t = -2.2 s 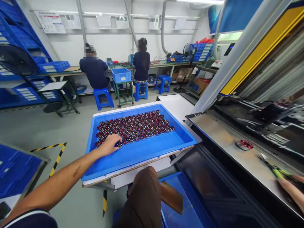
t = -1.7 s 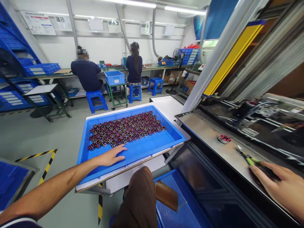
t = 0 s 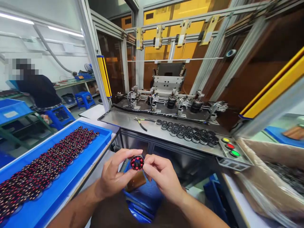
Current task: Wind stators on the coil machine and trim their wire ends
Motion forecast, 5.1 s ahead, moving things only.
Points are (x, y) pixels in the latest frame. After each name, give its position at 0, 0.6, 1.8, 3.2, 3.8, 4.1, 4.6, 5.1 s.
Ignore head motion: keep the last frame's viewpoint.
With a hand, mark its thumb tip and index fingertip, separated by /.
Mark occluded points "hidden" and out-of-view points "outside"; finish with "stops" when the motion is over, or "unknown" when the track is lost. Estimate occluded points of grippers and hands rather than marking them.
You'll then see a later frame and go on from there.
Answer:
red-wound stator: (137, 163) (138, 164) (135, 170) (135, 172) (133, 174) (134, 175) (131, 173) (131, 174)
left hand: (134, 167)/(131, 152) (137, 165)/(136, 153) (139, 180)/(130, 150) (142, 178)/(137, 161) (136, 176)/(134, 163) (135, 177)/(134, 164) (134, 177)/(131, 162) (133, 183)/(134, 164)
right hand: (142, 164)/(148, 174) (133, 182)/(133, 187) (138, 171)/(146, 184) (144, 168)/(147, 178) (143, 164)/(142, 167) (142, 159)/(141, 169) (139, 169)/(139, 176) (142, 173)/(138, 170)

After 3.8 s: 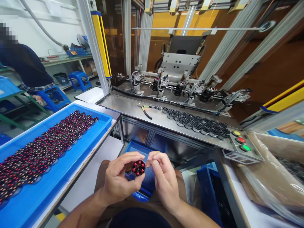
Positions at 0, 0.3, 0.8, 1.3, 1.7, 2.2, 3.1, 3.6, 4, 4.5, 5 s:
red-wound stator: (139, 168) (140, 168) (137, 167) (136, 170) (136, 171) (141, 176) (145, 174) (146, 166) (145, 167) (144, 167) (144, 171)
left hand: (142, 170)/(141, 158) (142, 172)/(142, 160) (140, 171)/(139, 157) (140, 179)/(143, 161) (140, 180)/(142, 159) (149, 187)/(149, 165) (154, 184)/(145, 164) (140, 173)/(147, 157) (132, 179)/(134, 160) (146, 183)/(142, 163) (149, 182)/(142, 161)
right hand: (153, 160)/(150, 161) (151, 154)/(150, 164) (149, 166)/(148, 173) (153, 172)/(149, 169) (151, 175)/(148, 183) (153, 200)/(147, 179) (159, 176)/(154, 182) (157, 167)/(154, 175) (156, 163)/(154, 172) (156, 166)/(153, 175) (150, 160)/(151, 173)

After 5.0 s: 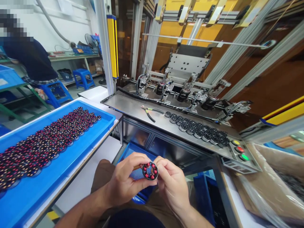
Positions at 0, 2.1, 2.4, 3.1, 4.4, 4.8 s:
red-wound stator: (150, 171) (152, 165) (145, 176) (143, 174) (149, 155) (148, 160)
left hand: (154, 182)/(149, 161) (143, 175)/(161, 164) (132, 154)/(151, 158) (142, 154)/(155, 191) (149, 165)/(145, 152) (147, 169)/(145, 158)

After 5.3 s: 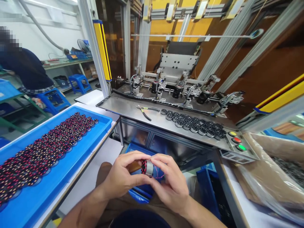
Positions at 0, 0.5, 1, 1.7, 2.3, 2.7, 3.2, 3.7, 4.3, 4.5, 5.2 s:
red-wound stator: (148, 167) (146, 163) (146, 167) (137, 166) (113, 155) (118, 156) (124, 159) (136, 162) (135, 163) (137, 165) (139, 169)
green-handled wire cutters: (144, 111) (144, 111) (144, 111) (144, 111) (143, 110) (147, 112) (151, 177) (149, 183) stops
left hand: (150, 182)/(151, 159) (149, 174)/(149, 155) (143, 172)/(152, 157) (136, 173)/(141, 162) (116, 163)/(106, 152) (121, 165)/(118, 157) (127, 162)/(125, 153) (136, 170)/(137, 160) (135, 172)/(136, 164) (136, 174)/(138, 166) (138, 178)/(138, 161)
right hand: (150, 172)/(151, 161) (156, 166)/(155, 173) (155, 173)/(157, 175) (147, 164)/(145, 171) (140, 115)/(143, 109) (144, 114)/(145, 110) (148, 186)/(146, 173) (151, 195)/(143, 170) (152, 191)/(144, 166) (152, 193)/(144, 166) (155, 193)/(146, 165)

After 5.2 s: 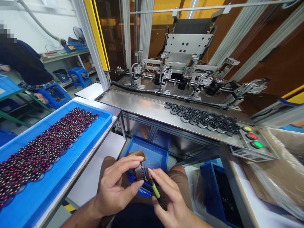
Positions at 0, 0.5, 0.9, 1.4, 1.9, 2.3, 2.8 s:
red-wound stator: (140, 172) (140, 175) (139, 171) (134, 164) (133, 164) (134, 166) (133, 167)
green-handled wire cutters: (153, 186) (150, 182) (155, 179) (164, 181) (153, 191) (146, 188) (146, 186)
left hand: (139, 180)/(139, 163) (140, 183)/(140, 166) (140, 179)/(141, 163) (132, 167)/(136, 158) (127, 166)/(129, 161) (128, 169)/(129, 168) (128, 170)/(128, 169)
right hand: (158, 195)/(149, 167) (156, 193)/(146, 167) (155, 188)/(147, 165) (165, 191)/(155, 168) (162, 214)/(152, 177) (154, 212)/(150, 176) (153, 209)/(145, 174)

